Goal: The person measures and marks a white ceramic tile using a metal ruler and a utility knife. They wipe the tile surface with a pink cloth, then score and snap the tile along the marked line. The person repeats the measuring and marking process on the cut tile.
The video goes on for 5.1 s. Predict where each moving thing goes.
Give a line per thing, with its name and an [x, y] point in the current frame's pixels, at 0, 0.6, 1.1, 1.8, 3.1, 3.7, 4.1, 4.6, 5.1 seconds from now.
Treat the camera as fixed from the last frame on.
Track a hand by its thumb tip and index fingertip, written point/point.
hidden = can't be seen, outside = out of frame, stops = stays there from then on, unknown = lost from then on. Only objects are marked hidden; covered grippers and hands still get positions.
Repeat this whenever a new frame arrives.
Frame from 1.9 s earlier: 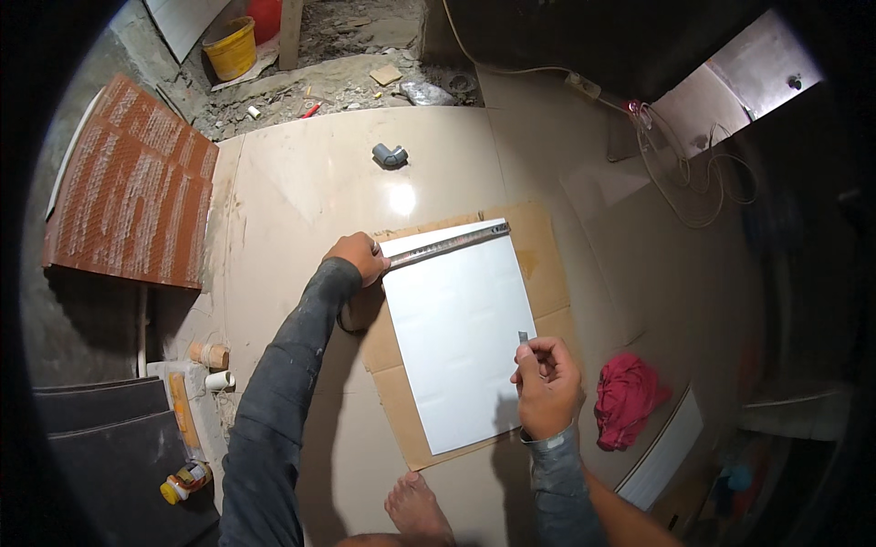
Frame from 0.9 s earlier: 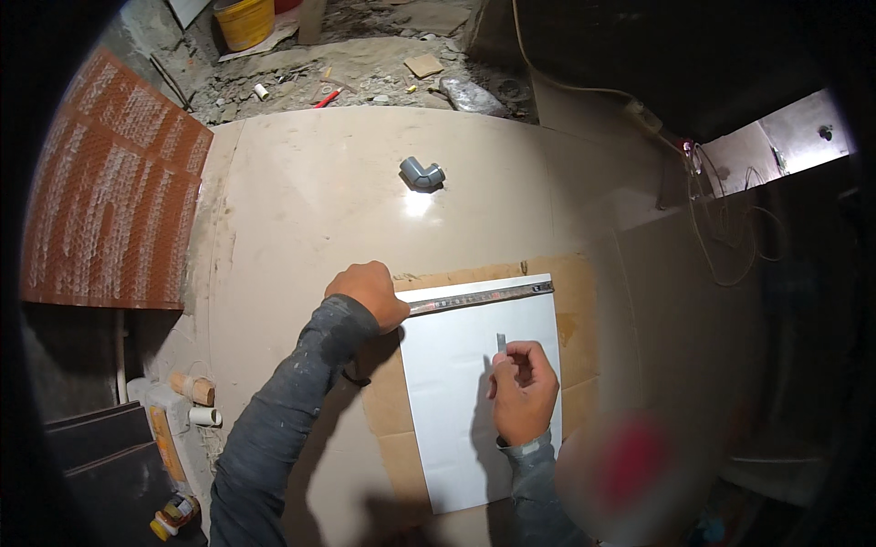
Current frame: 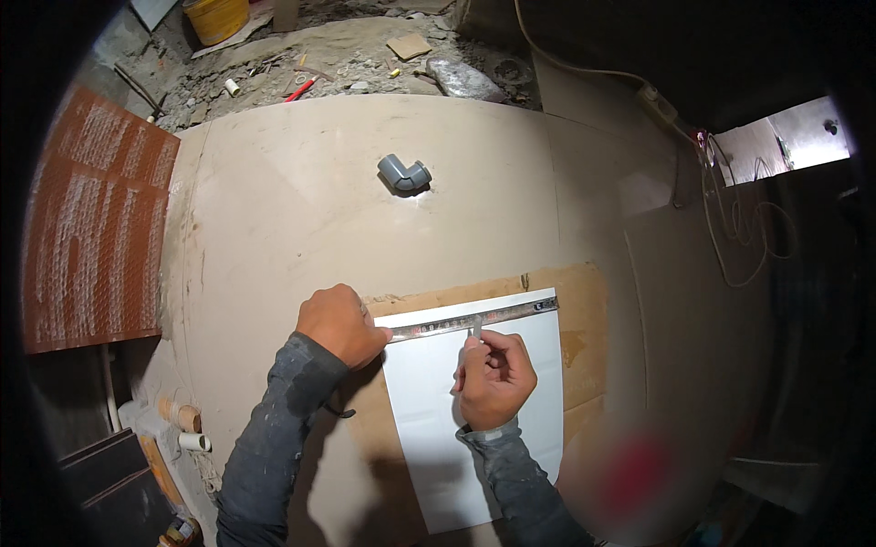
small utility knife blade: [476, 331] [426, 328] [422, 330] [420, 329] [419, 328] [422, 326] stops
left hand: [382, 336]/[359, 338] [375, 331]/[359, 325] [389, 330]/[361, 323] [387, 327]/[359, 324] [386, 329]/[358, 319] [383, 326]/[366, 320] [379, 325]/[365, 320] [380, 325]/[369, 318] [382, 322]/[373, 316]
right hand: [472, 342]/[475, 339] [434, 342]/[437, 342] [428, 342]/[431, 342] [426, 343]/[429, 342] [426, 339]/[429, 341] [428, 335]/[433, 340] stops

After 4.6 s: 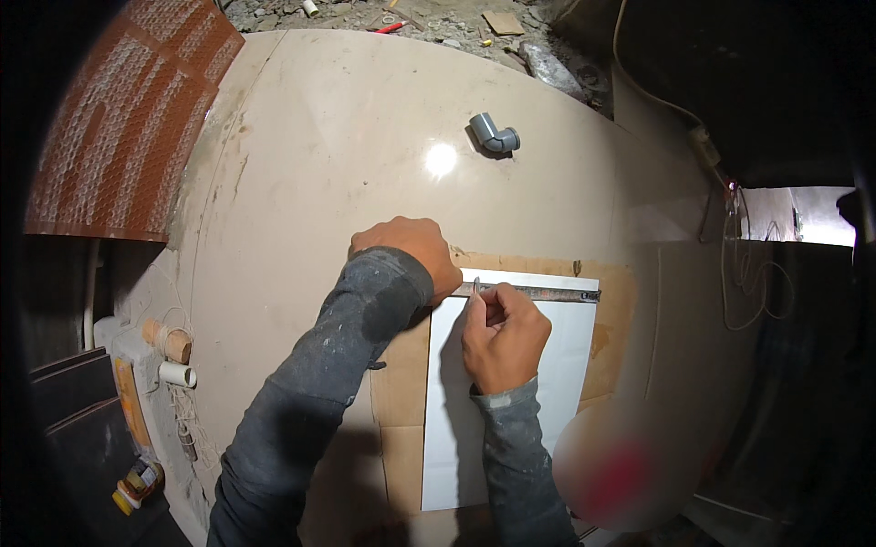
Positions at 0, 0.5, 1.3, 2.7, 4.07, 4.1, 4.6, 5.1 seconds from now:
metal tape measure: [520, 291] [518, 293] [485, 290] [301, 478] stops
small utility knife blade: [476, 286] [478, 287] [508, 289] hidden [528, 521] [526, 521] [499, 495] [519, 493]
long beige tile strip: [687, 323] [687, 323] [687, 323] [639, 386] [457, 435] [455, 437] [419, 404] [414, 399]
left hand: [430, 278]/[414, 270] [433, 276]/[418, 268] [435, 270]/[421, 260] [411, 461]/[387, 430] [406, 411]/[426, 394] [410, 415]/[426, 394] [374, 334]/[344, 326] [385, 317]/[363, 321]
right hand: [480, 300]/[483, 304] [482, 299]/[486, 304] [517, 281]/[515, 292] [621, 374]/[657, 356] [491, 535]/[534, 520] [487, 536]/[530, 522] [471, 509]/[481, 493] [486, 499]/[490, 486]

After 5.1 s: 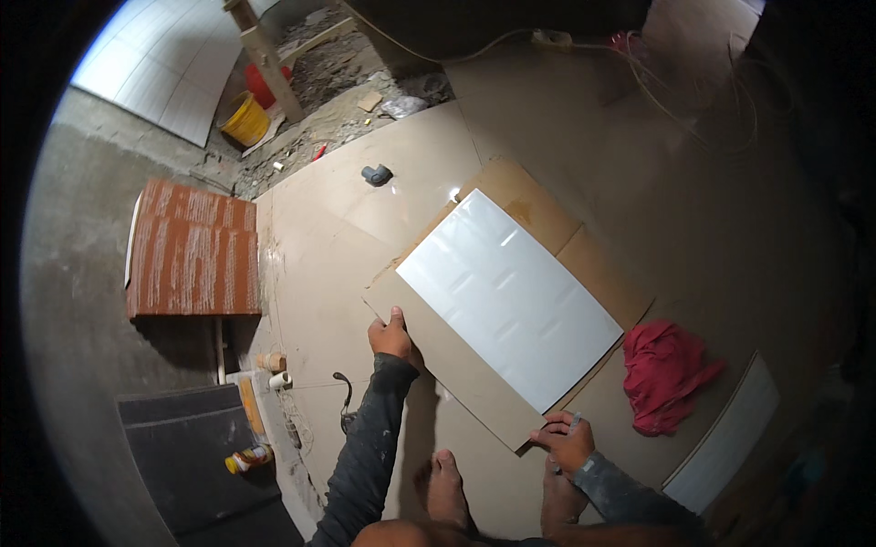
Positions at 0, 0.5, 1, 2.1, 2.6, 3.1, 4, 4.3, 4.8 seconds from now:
left hand: [395, 306]/[392, 319] [405, 305]/[385, 328] [399, 278]/[388, 266] [402, 274]/[390, 270] [400, 272]/[386, 270] [390, 266]/[375, 267] stops

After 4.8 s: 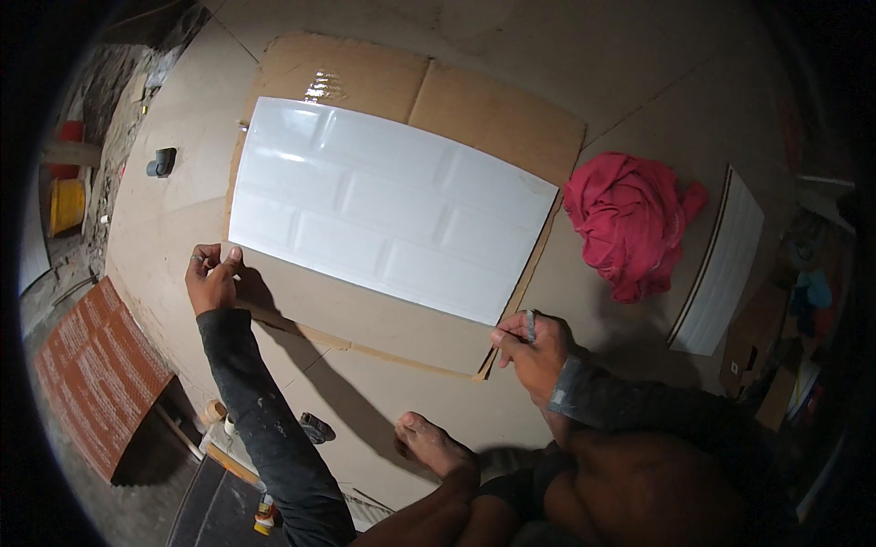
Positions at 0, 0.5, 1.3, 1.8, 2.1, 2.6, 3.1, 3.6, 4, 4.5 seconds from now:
small utility knife blade: [530, 324] [525, 321] [532, 318] [531, 319] [529, 319] [530, 321] [527, 318] [526, 316] [530, 307] [528, 304]
long beige tile strip: [356, 315] [355, 315] [350, 313] [349, 313] [349, 312] [350, 313] [354, 314] [359, 308] [361, 292] [362, 299]
left hand: [234, 245]/[222, 255] [234, 247]/[223, 256] [243, 250]/[229, 253] [243, 252]/[225, 253] [243, 252]/[226, 253] [244, 250]/[226, 252] [273, 257]/[248, 256] [399, 308]/[291, 278] [429, 316]/[320, 281] [426, 315]/[318, 281]

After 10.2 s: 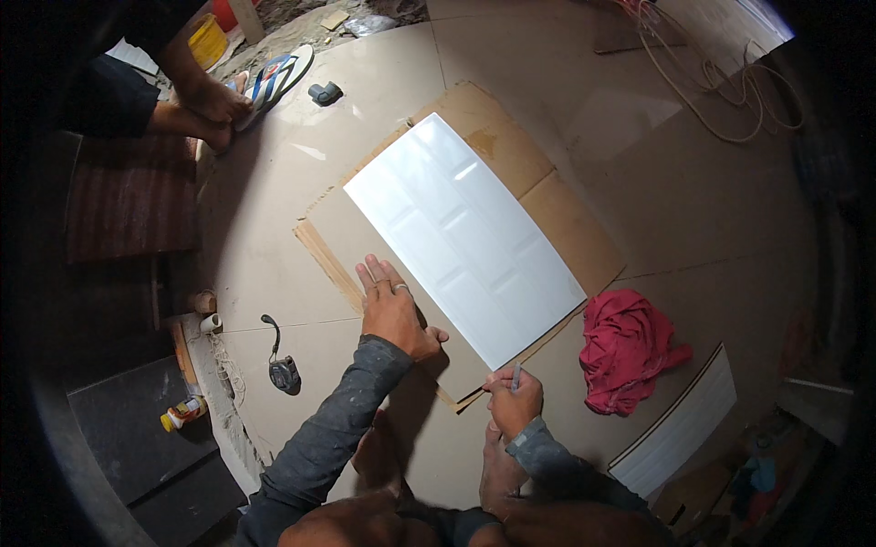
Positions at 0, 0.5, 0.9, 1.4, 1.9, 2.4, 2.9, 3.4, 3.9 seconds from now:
small utility knife blade: [516, 376] [515, 375] [507, 374] [498, 377] [515, 373] [510, 380] [509, 378] [507, 378] [502, 368]
right hand: [492, 377]/[494, 381] [492, 376]/[493, 379] [488, 375]/[494, 379] [486, 374]/[491, 369] [488, 373]/[512, 356] [487, 382]/[502, 363] [485, 388]/[499, 365] [486, 388]/[498, 366] [511, 380]/[512, 371]

